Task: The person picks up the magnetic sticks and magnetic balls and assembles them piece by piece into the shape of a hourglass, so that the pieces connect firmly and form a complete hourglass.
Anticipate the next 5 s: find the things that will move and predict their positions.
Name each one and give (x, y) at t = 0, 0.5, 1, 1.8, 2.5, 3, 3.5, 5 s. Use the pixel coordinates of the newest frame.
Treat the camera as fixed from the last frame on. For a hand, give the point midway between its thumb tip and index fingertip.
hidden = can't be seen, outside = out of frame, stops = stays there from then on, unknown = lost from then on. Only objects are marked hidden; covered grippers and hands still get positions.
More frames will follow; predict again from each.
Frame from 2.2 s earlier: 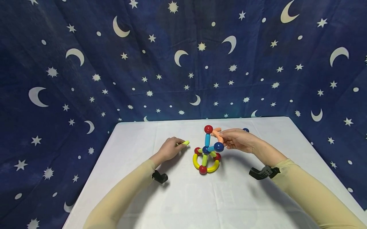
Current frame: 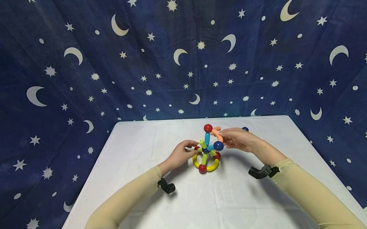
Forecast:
lime green magnetic stick: (202, 144) (202, 144) (201, 148) (205, 153) (206, 153) (206, 153) (206, 153) (208, 140)
left hand: (199, 148) (199, 150) (194, 157) (188, 149) (205, 134) (205, 134) (205, 135) (193, 143)
right hand: (219, 135) (219, 136) (211, 132) (207, 134) (207, 132) (219, 147) (216, 173) (209, 146)

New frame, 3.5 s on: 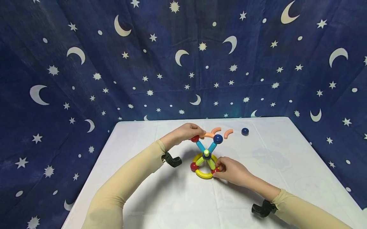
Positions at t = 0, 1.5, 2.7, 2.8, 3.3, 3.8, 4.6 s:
magnetic stick-and-ball structure: (206, 156) (202, 149) stops
lime green magnetic stick: (206, 153) (208, 140) stops
blue magnetic ball: (245, 132) (245, 132) (245, 132) (245, 132) (245, 131) (246, 131) (225, 127)
left hand: (206, 135) (194, 143) stops
right hand: (216, 173) (209, 146) (253, 127) (252, 128) (249, 130) (249, 131) (226, 127)

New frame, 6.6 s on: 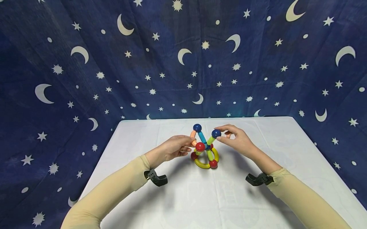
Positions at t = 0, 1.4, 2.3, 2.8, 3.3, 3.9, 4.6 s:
right hand: (217, 134) (238, 121) (238, 128) (238, 129) (233, 132) (235, 136) (235, 136)

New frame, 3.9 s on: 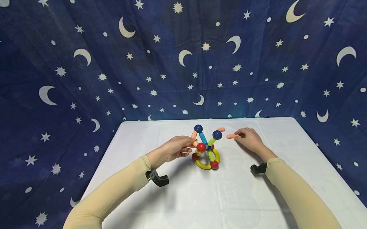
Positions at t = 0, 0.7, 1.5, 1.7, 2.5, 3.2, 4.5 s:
peach curved magnetic stick: (232, 136) (232, 137) (231, 138) (231, 136) (233, 122) (228, 126) (220, 126)
right hand: (236, 137) (236, 137) (235, 139) (235, 136) (233, 122) (228, 128) (221, 125)

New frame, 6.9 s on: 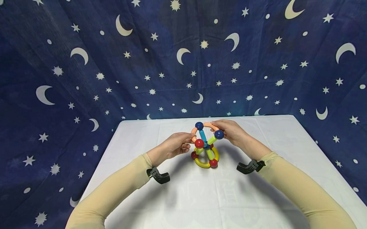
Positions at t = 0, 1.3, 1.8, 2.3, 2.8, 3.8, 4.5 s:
blue magnetic ball: (219, 134) (219, 135) (219, 134) (219, 134) (219, 134) (219, 134) (212, 128)
peach curved magnetic stick: (211, 126) (211, 126) (211, 126) (211, 126) (211, 126) (211, 125) (200, 125)
left hand: (196, 138) (196, 133) (200, 125) (202, 126) (202, 127) (202, 127) (193, 132)
right hand: (212, 123) (212, 123) (213, 124) (213, 123) (215, 124) (214, 157) (211, 152)

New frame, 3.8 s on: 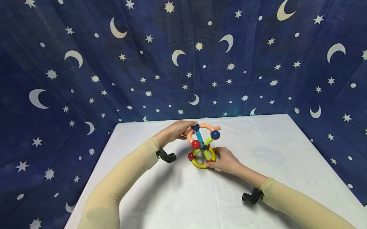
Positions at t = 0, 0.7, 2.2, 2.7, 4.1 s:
blue magnetic ball: (215, 135) (208, 129) stops
peach curved magnetic stick: (207, 126) (196, 125) stops
peach curved magnetic stick: (216, 128) (216, 128) (213, 130) (214, 131) (229, 144)
left hand: (198, 128) (190, 133) stops
right hand: (211, 158) (208, 152) (219, 129) (221, 132) (237, 145)

